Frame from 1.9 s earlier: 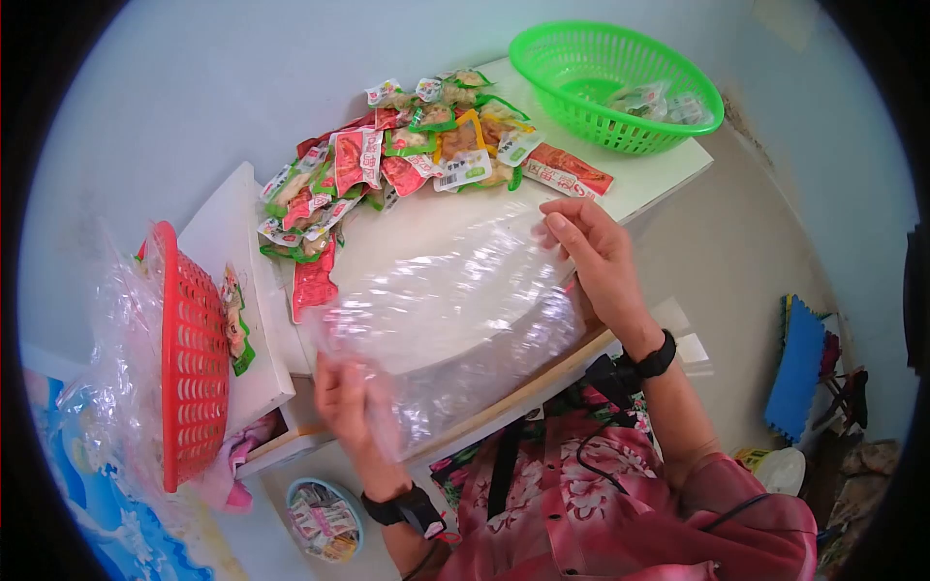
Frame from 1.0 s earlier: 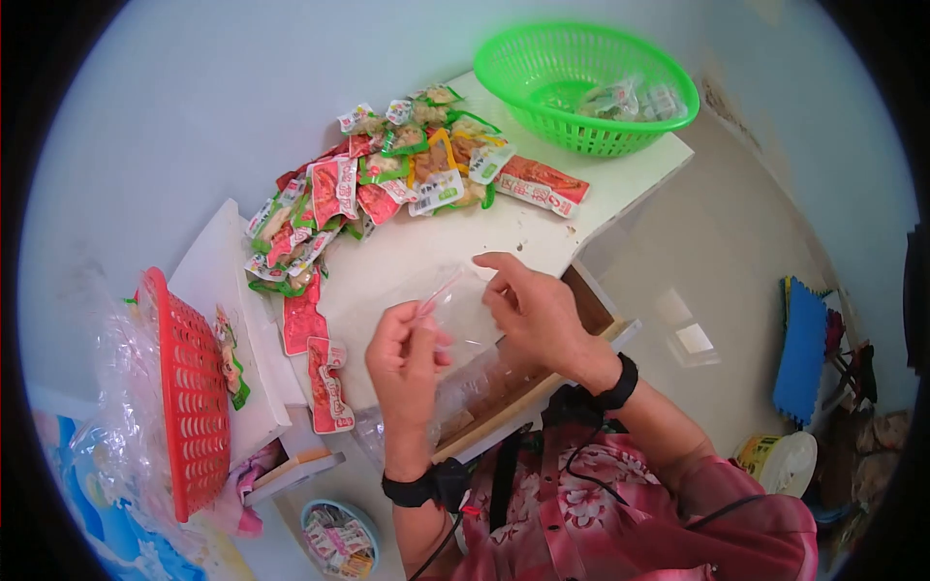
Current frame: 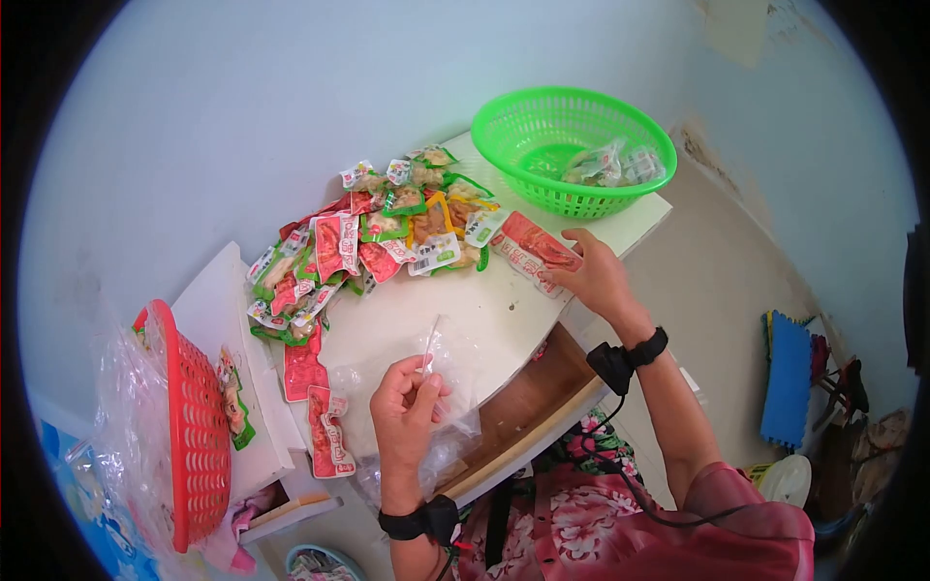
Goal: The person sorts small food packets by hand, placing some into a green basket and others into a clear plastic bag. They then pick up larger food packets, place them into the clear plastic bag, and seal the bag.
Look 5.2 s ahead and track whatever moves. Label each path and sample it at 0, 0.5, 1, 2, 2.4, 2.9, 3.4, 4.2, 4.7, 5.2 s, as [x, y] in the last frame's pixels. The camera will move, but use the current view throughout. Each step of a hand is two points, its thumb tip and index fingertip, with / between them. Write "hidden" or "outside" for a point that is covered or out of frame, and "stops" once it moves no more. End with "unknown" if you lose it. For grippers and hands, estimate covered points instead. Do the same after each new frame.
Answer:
clear plastic zip bag: [400, 375] [409, 368] [429, 365] [373, 401] [370, 395] [373, 383] [431, 371] stops
red and white snack packet: [535, 254] [537, 328] [507, 354] [420, 381] [402, 387] [402, 372] stops
red and white snack packet: [330, 431] [330, 431] [330, 431] [330, 431] [330, 431] [330, 431] [333, 445] [346, 420] [482, 421] [499, 410]
left hand: [436, 377]/[431, 361] [449, 372]/[439, 359] [474, 352]/[473, 342] [496, 372]/[485, 343] [459, 375]/[449, 352] [457, 372]/[445, 352] [486, 390]/[469, 366] [351, 445]/[359, 422] [481, 445]/[491, 441] [506, 433]/[499, 423]
right hand: [553, 269]/[570, 243] [575, 321]/[570, 322] [531, 332]/[522, 336] [465, 362]/[448, 349] [448, 377]/[423, 354] [393, 418]/[375, 404] [330, 430]/[314, 435] [381, 450]/[346, 435] [462, 435]/[455, 417] [489, 407]/[479, 397]

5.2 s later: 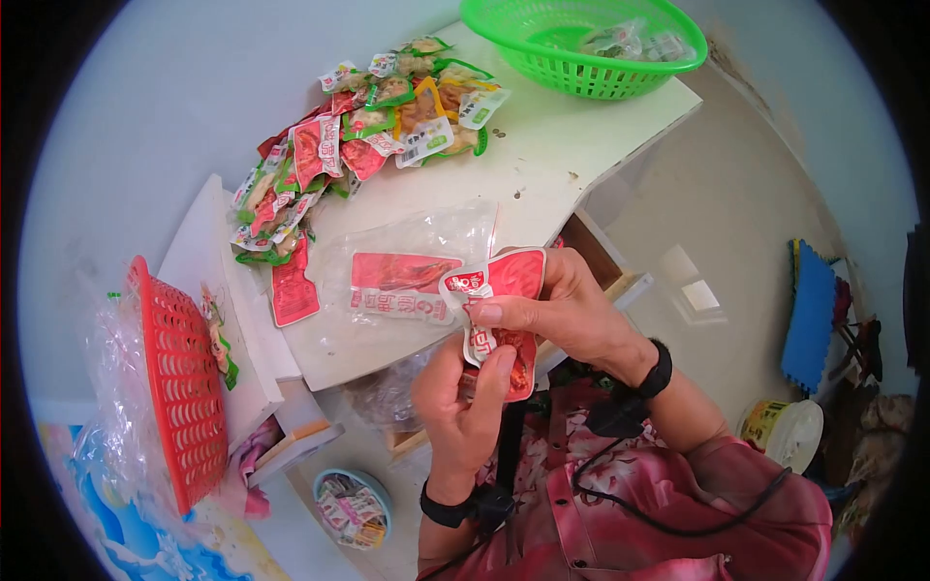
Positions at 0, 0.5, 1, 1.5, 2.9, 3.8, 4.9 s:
red and white snack packet: [501, 320] [533, 321] [527, 358] [514, 344] [474, 348] [492, 349] [513, 353]
left hand: [506, 352]/[498, 338] [514, 345]/[502, 349] [537, 392]/[510, 389] [501, 355]/[478, 359] [443, 324]/[449, 317] [463, 315]/[467, 328] [479, 357]/[431, 293]
right hand: [480, 319]/[471, 306] [517, 299]/[518, 308] [530, 375]/[536, 362] [510, 327]/[503, 330] [491, 362]/[512, 349] [506, 364]/[495, 344] [532, 326]/[524, 336]

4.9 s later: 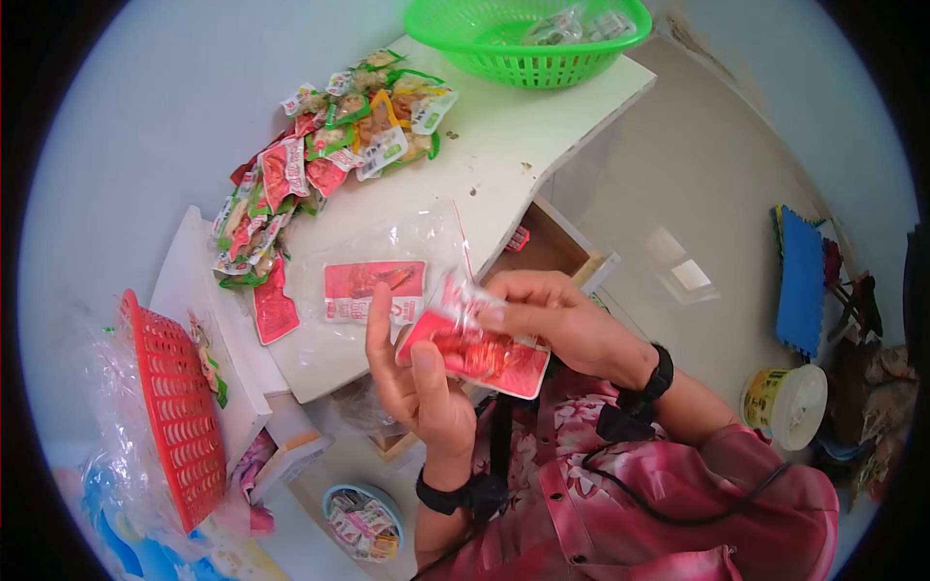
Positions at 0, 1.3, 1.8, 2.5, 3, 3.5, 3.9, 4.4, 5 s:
clear plastic zip bag: [381, 276] [381, 276] [381, 276] [381, 276] [381, 276] [381, 276] [371, 280] [355, 289] [350, 288]
red and white snack packet: [474, 343] [494, 317] [470, 293] [434, 276] [463, 239] [512, 214] [529, 234] [449, 256] [368, 257]
left hand: [431, 347]/[386, 292] [499, 358]/[486, 337] [411, 309]/[400, 285] [441, 295]/[428, 268] [421, 294]/[390, 275] [488, 278]/[449, 265] [446, 277]/[438, 273] [451, 286]/[439, 268] [460, 279]/[447, 258]
right hand: [485, 313]/[480, 325] [480, 272]/[485, 282] [503, 247]/[496, 240] [503, 286]/[494, 277] [526, 250]/[531, 258] [574, 229]/[576, 236] [589, 230]/[588, 233] [499, 233]/[501, 241] [398, 242]/[403, 231]

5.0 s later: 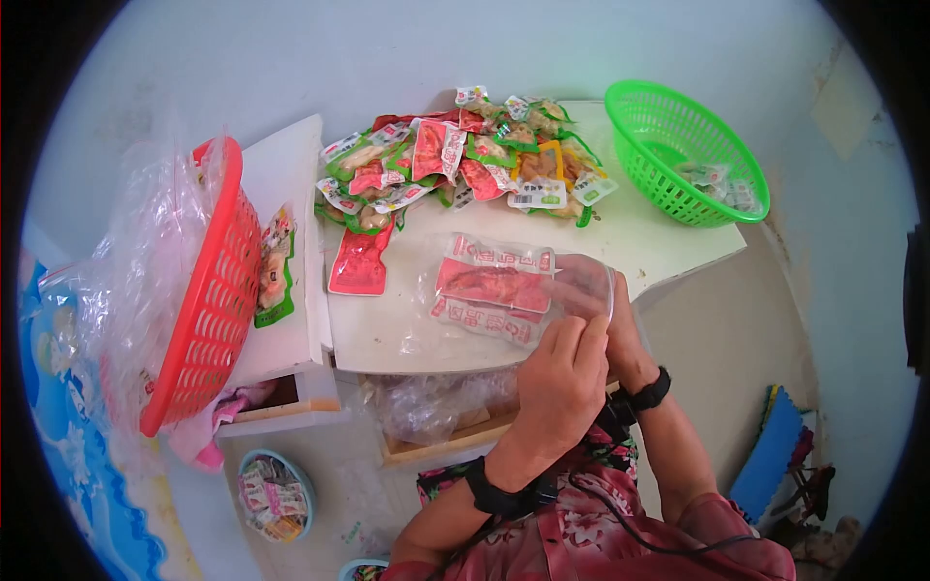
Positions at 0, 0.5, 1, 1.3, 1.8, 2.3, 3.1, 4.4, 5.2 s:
clear plastic zip bag: [501, 298] [501, 290] [503, 290] [505, 289] [514, 284] stops
red and white snack packet: [487, 320] [488, 307] [514, 307] stops
red and white snack packet: [484, 179] [484, 179] [484, 179] [484, 179] [484, 179] [480, 178] [507, 324] [559, 326] [654, 340]
left hand: [601, 340]/[605, 320] [559, 377]/[564, 352] [470, 331]/[496, 283] [477, 342]/[493, 290] [478, 335]/[486, 290] [481, 340]/[472, 299] [508, 325]/[502, 304] [572, 329]/[565, 309] [546, 325]/[546, 301]
right hand: [550, 282]/[552, 275] [544, 279]/[559, 255] [554, 278]/[558, 264] [548, 283]/[552, 275] [586, 206]/[584, 199] [513, 194]/[507, 185] [597, 367]/[596, 349] [658, 325]/[638, 329] [700, 329]/[686, 333]

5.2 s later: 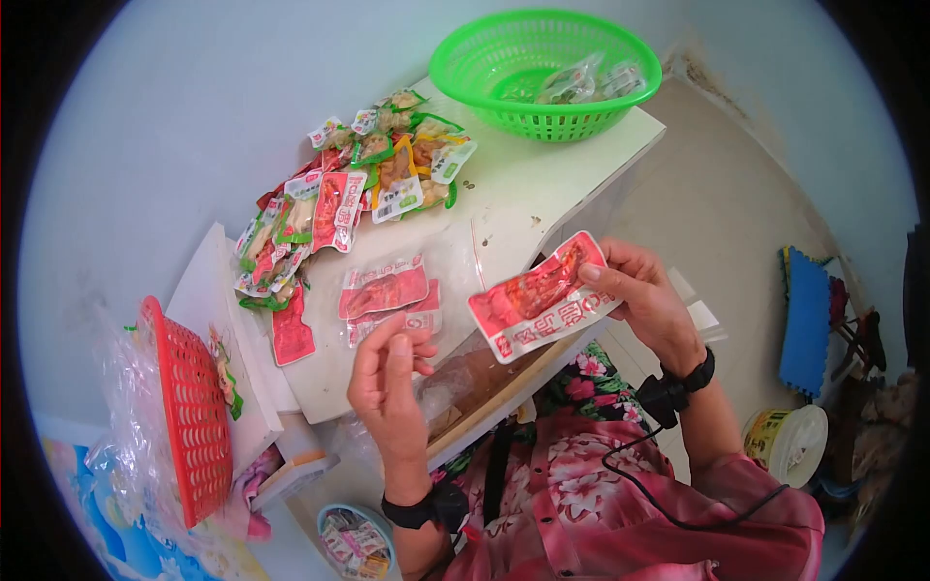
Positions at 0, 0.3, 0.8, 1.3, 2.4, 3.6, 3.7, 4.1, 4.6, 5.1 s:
red and white snack packet: [545, 296] [559, 268] [557, 260] [554, 265] [560, 272] [541, 344] [540, 333] [533, 339] [531, 345] [536, 335]
left hand: [401, 340]/[400, 315] [442, 330]/[425, 306] [511, 317]/[463, 286] [479, 319]/[470, 303] [471, 319]/[461, 302] [490, 344]/[504, 329] [507, 366]/[512, 343] [506, 377]/[502, 350] [500, 380]/[498, 355] [490, 362]/[483, 343]
right hand: [589, 265]/[577, 275] [611, 246]/[596, 247] [606, 247]/[590, 244] [602, 251]/[587, 253] [611, 270]/[588, 279] [570, 293]/[569, 303] [579, 287]/[578, 300] [577, 297]/[576, 307] [576, 306]/[575, 314] [590, 313]/[595, 314]

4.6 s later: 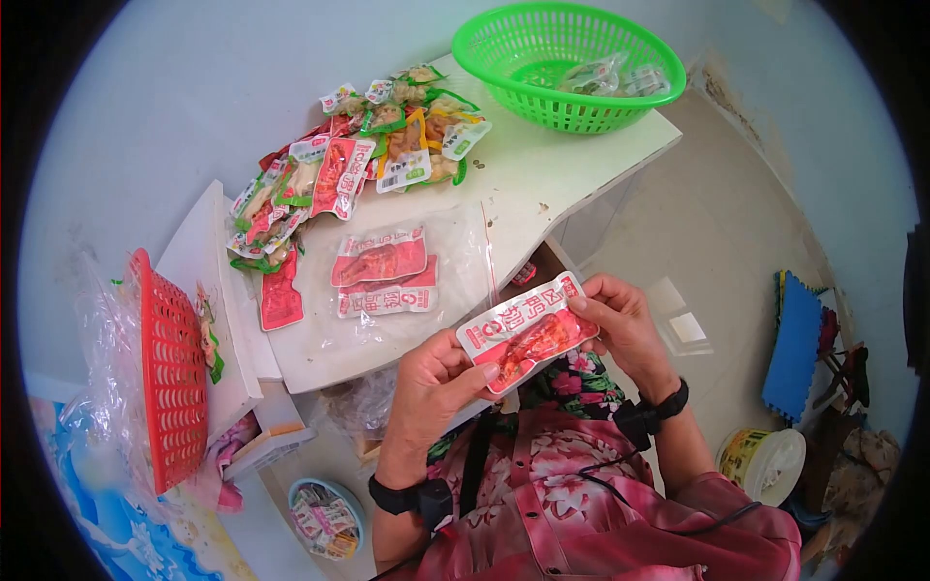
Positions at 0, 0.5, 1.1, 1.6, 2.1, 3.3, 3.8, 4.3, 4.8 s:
red and white snack packet: [388, 299] [388, 299] [388, 299] [388, 299] [337, 309] hidden hidden hidden hidden
red and white snack packet: [527, 333] [534, 322] [571, 263] [507, 273] [402, 289] [398, 298] stops
left hand: [494, 365]/[493, 339] [485, 345]/[480, 325] [496, 293]/[465, 264] [477, 297]/[471, 291] [471, 303]/[458, 286] [383, 337]/[316, 294] [303, 313]/[267, 294] [298, 299]/[277, 296] [265, 313]/[249, 298]
right hand: [578, 297]/[576, 306] [593, 306]/[597, 308] [626, 266]/[628, 275] [557, 274]/[562, 280] [452, 279]/[455, 273] [444, 275]/[441, 263] [505, 237]/[502, 236] [516, 259]/[512, 255] [540, 252]/[535, 249]

